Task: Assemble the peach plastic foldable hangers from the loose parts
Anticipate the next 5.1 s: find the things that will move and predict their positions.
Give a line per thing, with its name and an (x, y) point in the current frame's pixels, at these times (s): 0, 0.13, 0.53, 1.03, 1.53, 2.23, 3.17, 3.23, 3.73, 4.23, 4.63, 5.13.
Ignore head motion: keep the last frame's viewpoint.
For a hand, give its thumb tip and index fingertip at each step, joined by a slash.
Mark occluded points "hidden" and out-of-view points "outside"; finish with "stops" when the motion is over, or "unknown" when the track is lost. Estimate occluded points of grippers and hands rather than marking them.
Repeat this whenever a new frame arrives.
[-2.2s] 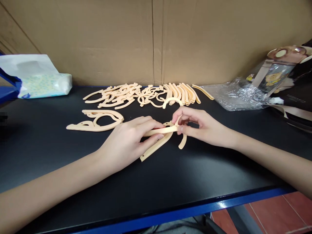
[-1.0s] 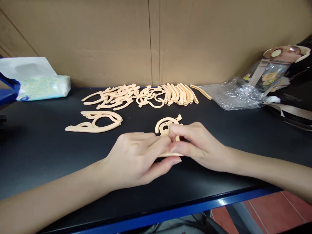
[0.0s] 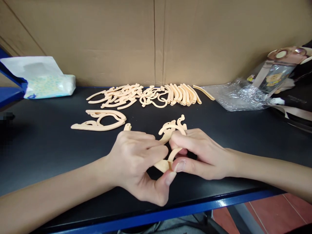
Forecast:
peach plastic hanger hook: (181, 138) (181, 138) (171, 103) (173, 114) (172, 147) (161, 144) (161, 149) (161, 153) (185, 92) (186, 102) (196, 107) (195, 104)
peach plastic hanger arm: (157, 162) (157, 162) (167, 136) (199, 118) (184, 132) (194, 124) (151, 150) (150, 155) (156, 124) (144, 111) (137, 106) (141, 115)
left hand: (166, 168)/(157, 174) (169, 166)/(157, 170) (173, 137)/(167, 147) (165, 130)/(173, 133) (176, 129)/(164, 146) (171, 129)/(162, 147) (176, 126)/(178, 154) (178, 130)/(178, 159) (157, 102)/(182, 120) (144, 110)/(163, 101) (137, 95)/(152, 110) (147, 106)/(149, 115)
right hand: (169, 168)/(186, 162) (170, 165)/(188, 157) (190, 113)/(190, 107) (191, 96)/(191, 107) (172, 130)/(168, 127) (184, 109)/(179, 112) (178, 134)/(165, 117) (177, 137)/(159, 124) (182, 113)/(182, 114) (179, 112)/(182, 119) (179, 116)/(175, 117) (179, 116)/(172, 112)

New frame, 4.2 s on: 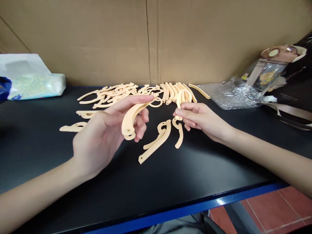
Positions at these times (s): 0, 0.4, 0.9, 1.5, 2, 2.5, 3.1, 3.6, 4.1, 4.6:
peach plastic hanger hook: (179, 101) (190, 107) (189, 104) (180, 106) (182, 104) (180, 110) (178, 111) (174, 115) (177, 114) (178, 114)
peach plastic hanger arm: (134, 112) (127, 107) (133, 116) (138, 121) (144, 125) (144, 138) stops
left hand: (134, 111)/(154, 101) (127, 96)/(143, 111) (139, 106)/(142, 116) (149, 112)/(155, 115) (147, 120)/(151, 125) (161, 138)/(156, 137) (161, 141)/(158, 141) (163, 147)/(159, 146) (163, 146)/(159, 144) (162, 145)/(161, 142)
right hand: (173, 112)/(176, 119) (174, 116)/(170, 117) (173, 117)/(166, 112) (175, 119)/(170, 95) (173, 120)/(173, 117) (171, 131)/(176, 123) (172, 129)/(176, 122) (169, 132)/(173, 126) (170, 133)/(174, 127) (171, 133)/(176, 127)

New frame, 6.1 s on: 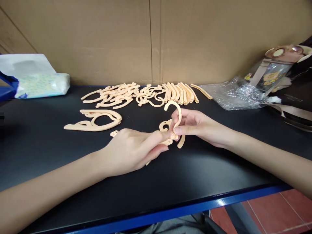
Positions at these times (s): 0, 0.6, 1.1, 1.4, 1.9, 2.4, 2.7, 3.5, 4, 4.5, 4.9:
left hand: (166, 147)/(169, 136) (164, 145)/(165, 139) (166, 146)/(165, 137) (165, 146)/(165, 137) (169, 151)/(170, 143) unknown
right hand: (172, 132)/(177, 127) (172, 134)/(177, 128) (175, 133)/(183, 124) (174, 133)/(179, 126) (169, 141)/(175, 133) (174, 132)/(180, 123) (175, 132)/(179, 125) (174, 133)/(176, 126) (173, 135)/(176, 127) (172, 137)/(177, 126) (170, 137)/(177, 126)

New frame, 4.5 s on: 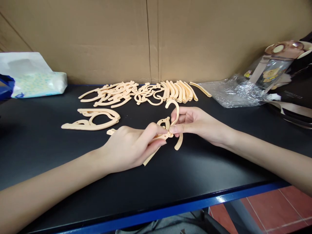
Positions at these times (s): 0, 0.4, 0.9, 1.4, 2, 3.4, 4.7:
peach plastic hanger hook: (177, 111) (178, 111) (181, 110) (180, 108) (169, 92) (141, 95) (146, 103)
peach plastic hanger arm: (142, 138) (142, 138) (140, 134) (140, 135) (136, 131) (128, 132) (125, 141)
left hand: (163, 142)/(162, 135) (163, 141)/(161, 134) (161, 133)/(158, 127) (161, 136)/(160, 132) (154, 126)/(156, 118) (145, 110)/(144, 108) (155, 113)/(148, 117)
right hand: (170, 135)/(175, 125) (168, 135)/(175, 124) (167, 130)/(173, 124) (169, 120)/(171, 123) (165, 134)/(167, 137) (166, 135)/(166, 137) (167, 136)/(160, 137)

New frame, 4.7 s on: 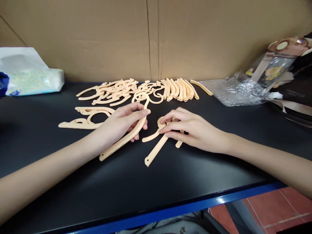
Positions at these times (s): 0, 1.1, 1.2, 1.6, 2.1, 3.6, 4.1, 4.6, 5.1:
peach plastic hanger arm: (160, 145) (163, 145) (163, 138) (169, 131) (164, 127) (166, 128) (165, 126) (168, 116) (167, 140)
right hand: (168, 136)/(160, 136) (166, 147)/(166, 145) (166, 143)/(165, 140) (169, 138)/(165, 131) (174, 134)/(156, 124) (172, 135)/(167, 130) (183, 128)/(162, 120) (175, 128)/(177, 115) (182, 122)/(176, 129)

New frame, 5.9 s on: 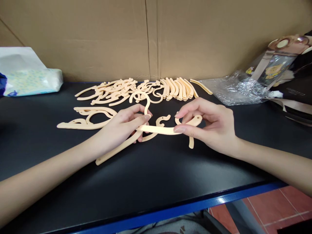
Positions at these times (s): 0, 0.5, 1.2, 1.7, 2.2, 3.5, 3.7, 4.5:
peach plastic hanger hook: (148, 100) (148, 100) (149, 101) (149, 101) (149, 100) (156, 107) stops
peach plastic hanger arm: (122, 146) (122, 146) (123, 146) (124, 146) (123, 146) (125, 149) stops
peach plastic hanger arm: (170, 131) (170, 131) (165, 134) (191, 118) (181, 127) (180, 127) (180, 127) (179, 129)
left hand: (153, 116)/(151, 120) (153, 116)/(151, 120) (152, 118)/(152, 121) (154, 118)/(152, 121) (154, 117)/(151, 122) (161, 124)/(153, 130) (160, 126)/(153, 130) (160, 130)/(154, 132)
right hand: (173, 131)/(178, 120) (173, 128)/(175, 122) (169, 136)/(171, 130) (188, 96)/(183, 108) (168, 131)/(169, 129) (165, 133)/(165, 130) (166, 134)/(165, 130) (166, 137)/(163, 134)

